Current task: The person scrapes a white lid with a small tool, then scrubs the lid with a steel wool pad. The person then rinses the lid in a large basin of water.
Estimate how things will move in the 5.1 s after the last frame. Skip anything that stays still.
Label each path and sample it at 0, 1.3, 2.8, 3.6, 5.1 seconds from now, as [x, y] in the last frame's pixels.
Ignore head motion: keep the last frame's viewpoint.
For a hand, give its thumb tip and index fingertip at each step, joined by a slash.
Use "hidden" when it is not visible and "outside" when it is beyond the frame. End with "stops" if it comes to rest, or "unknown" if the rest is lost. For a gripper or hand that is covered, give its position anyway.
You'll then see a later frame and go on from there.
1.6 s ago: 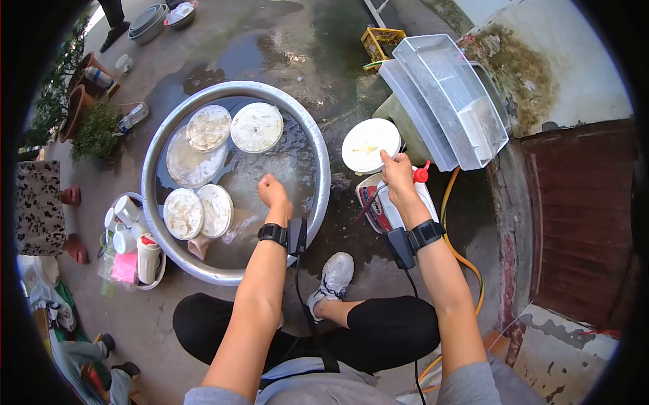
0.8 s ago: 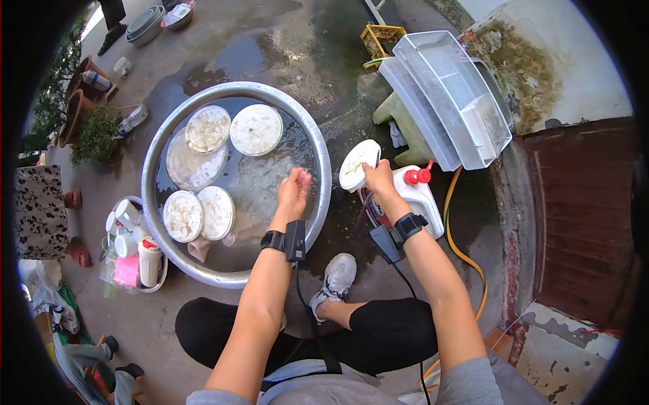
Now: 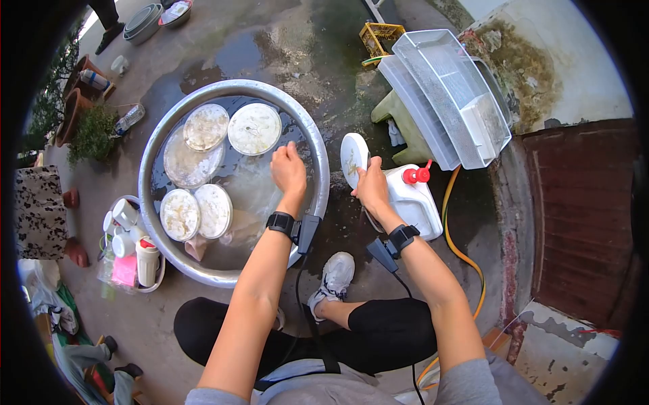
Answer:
white round lid with yellow-brown residue: [354, 160] [323, 152] [314, 227] [316, 226] [309, 229]
small knife with dark red handle: hidden hidden [433, 175] [436, 176] [445, 185]
left hand: [291, 146]/[291, 153] [313, 145]/[306, 128] [315, 213]/[304, 199] [313, 212]/[304, 197] [308, 220]/[312, 191]
right hand: [360, 167]/[367, 167] [357, 154]/[379, 136] [339, 197]/[346, 194] [338, 200]/[346, 198] [339, 204]/[344, 200]

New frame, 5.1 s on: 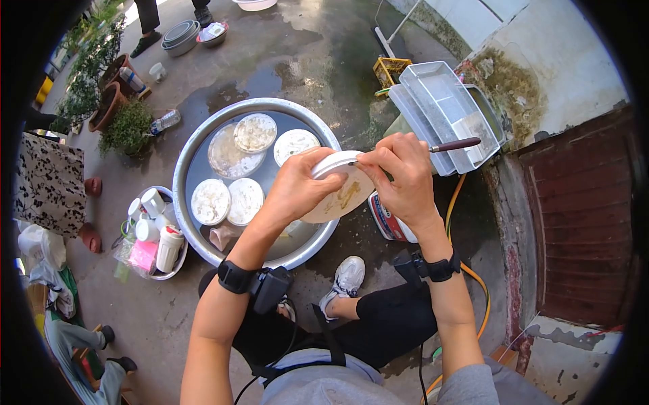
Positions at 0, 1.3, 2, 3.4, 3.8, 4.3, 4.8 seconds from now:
white round lid with yellow-brown residue: [340, 188] [334, 198] [342, 174] hidden [346, 185] [344, 183] [347, 177]
small knife with dark red handle: [428, 150] [413, 151] hidden [432, 159] stops
left hand: [340, 179]/[343, 164] [341, 189]/[342, 171] [342, 179]/[330, 157] unknown
right hand: [362, 165]/[366, 160] [354, 175]/[355, 174] [369, 157]/[374, 150] [372, 153]/[375, 147] [369, 154]/[372, 148] [369, 156]/[373, 150] [378, 148]/[383, 141]

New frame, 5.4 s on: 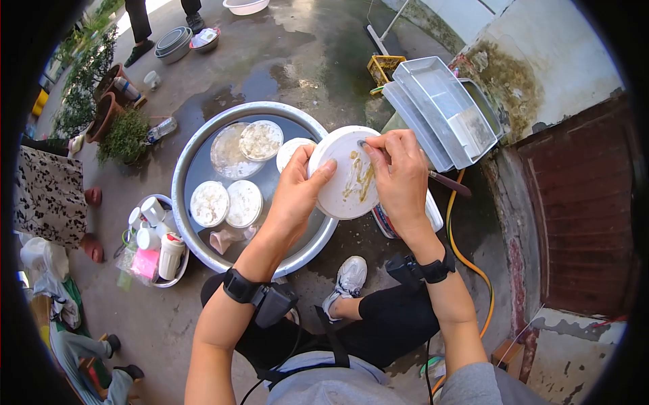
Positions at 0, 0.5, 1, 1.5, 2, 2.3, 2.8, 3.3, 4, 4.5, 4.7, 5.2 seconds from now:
white round lid with yellow-brown residue: [349, 172] [355, 179] [354, 169] [355, 172] [354, 175] [354, 177] [351, 183] [346, 182] [345, 192] [344, 197] [343, 191] [325, 187]
small knife with dark red handle: [421, 170] [414, 170] [409, 172] [413, 171] [412, 164] [416, 167] [414, 160] [394, 163] [394, 162] [396, 160] [389, 163] hidden
left hand: [336, 160]/[331, 154] [346, 170]/[342, 159] [344, 167]/[341, 149] [338, 158]/[347, 150] unknown
right hand: [370, 149]/[374, 145] [365, 151]/[370, 148] [357, 159]/[361, 155] [362, 156]/[367, 153] [357, 162]/[363, 159] [362, 160]/[367, 156] [361, 162]/[366, 160] [341, 183]/[345, 179] [340, 184]/[345, 182] [344, 180]/[348, 178] [336, 189]/[337, 184] [351, 165]/[357, 162]

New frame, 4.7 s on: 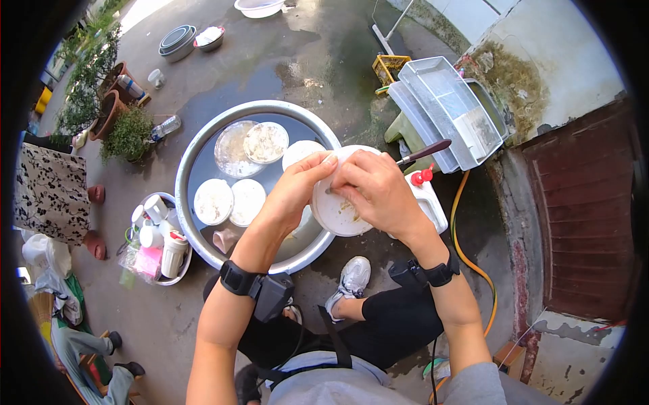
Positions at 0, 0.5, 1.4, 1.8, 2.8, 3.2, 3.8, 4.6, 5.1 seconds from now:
white round lid with yellow-brown residue: [348, 191] [330, 187] [331, 162] [336, 182] [334, 191] [336, 193] [339, 189] [339, 152] [339, 156]
small knife with dark red handle: [396, 164] hidden hidden [423, 158] [420, 161] [418, 161] [423, 156] [429, 167] [429, 173]
left hand: [335, 157]/[346, 162] [335, 165]/[334, 154] [329, 158]/[323, 143] [331, 161]/[326, 156] [338, 173]/[332, 165] [340, 173]/[334, 171] [342, 172]/[335, 169] [339, 161]/[327, 157] [342, 166]/[328, 162]
right hand: [341, 189]/[342, 184] [357, 165]/[363, 162] [380, 141]/[380, 141] [370, 154]/[373, 149] [364, 163]/[366, 159] [360, 164]/[364, 160] [364, 160]/[367, 156] [367, 152]/[371, 142] [368, 152]/[370, 143]

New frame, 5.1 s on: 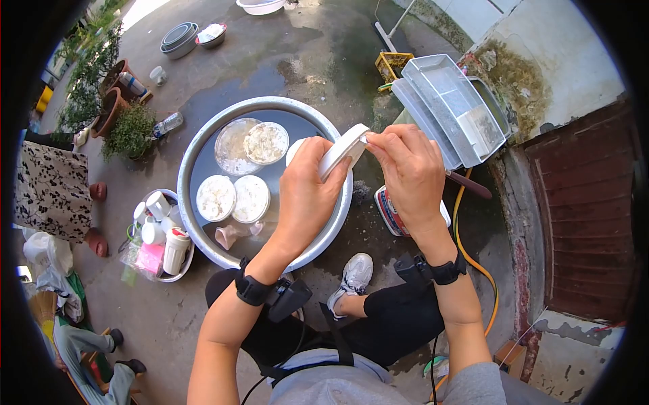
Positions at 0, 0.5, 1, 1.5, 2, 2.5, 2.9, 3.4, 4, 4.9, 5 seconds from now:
white round lid with yellow-brown residue: [344, 152] [344, 166] [348, 182] [347, 188] [346, 190] [349, 189] [344, 182] [344, 183] [344, 190] [349, 160] [348, 159]
small knife with dark red handle: [434, 169] [426, 175] [436, 162] [436, 159] [428, 162] [420, 170] [419, 170] [426, 159] [431, 153] [380, 136] [380, 136]
left hand: [346, 162]/[333, 158] [344, 161]/[332, 157] [347, 165]/[338, 163] [348, 171]/[341, 168] [350, 171]/[343, 168] [350, 167]/[342, 166] [342, 162]/[334, 160] [344, 168]/[341, 152] [348, 170]/[343, 156] [314, 134]/[325, 135] [313, 135]/[325, 136]
right hand: [373, 148]/[374, 139] [368, 148]/[375, 142] [381, 151]/[375, 143] [374, 154]/[371, 148] [366, 156]/[366, 150] [358, 158]/[354, 149] [362, 150]/[359, 142] [373, 149]/[364, 143] [368, 153]/[361, 147] [378, 142]/[381, 132] [379, 143]/[382, 132]

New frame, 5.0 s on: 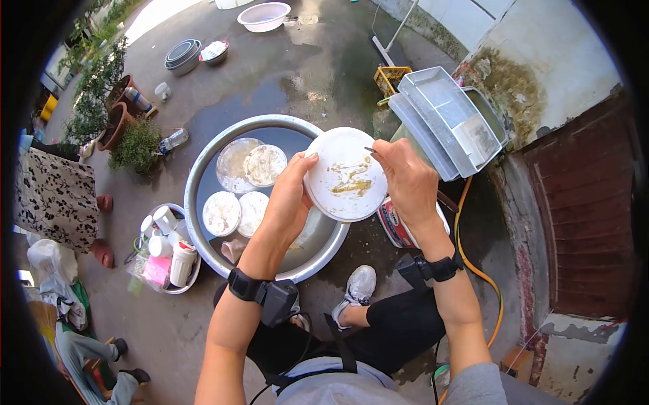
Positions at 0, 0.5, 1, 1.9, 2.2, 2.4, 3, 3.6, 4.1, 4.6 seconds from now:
white round lid with yellow-brown residue: [346, 174] [342, 159] [346, 184] [349, 188] [347, 185] [348, 183] [349, 193] stops
small knife with dark red handle: [375, 152] [386, 155] [396, 159] [424, 162] [423, 165] stops
left hand: [313, 153]/[324, 153] [303, 146]/[317, 142] [343, 176]/[340, 163] [334, 178]/[338, 167] stops
right hand: [374, 159]/[377, 148] [381, 154]/[398, 148] [371, 161]/[382, 147] [367, 163]/[373, 159] [367, 167]/[374, 164] [366, 166]/[374, 164] [365, 167]/[373, 164] [368, 168]/[377, 165] [358, 173]/[367, 170] [368, 169]/[377, 164]

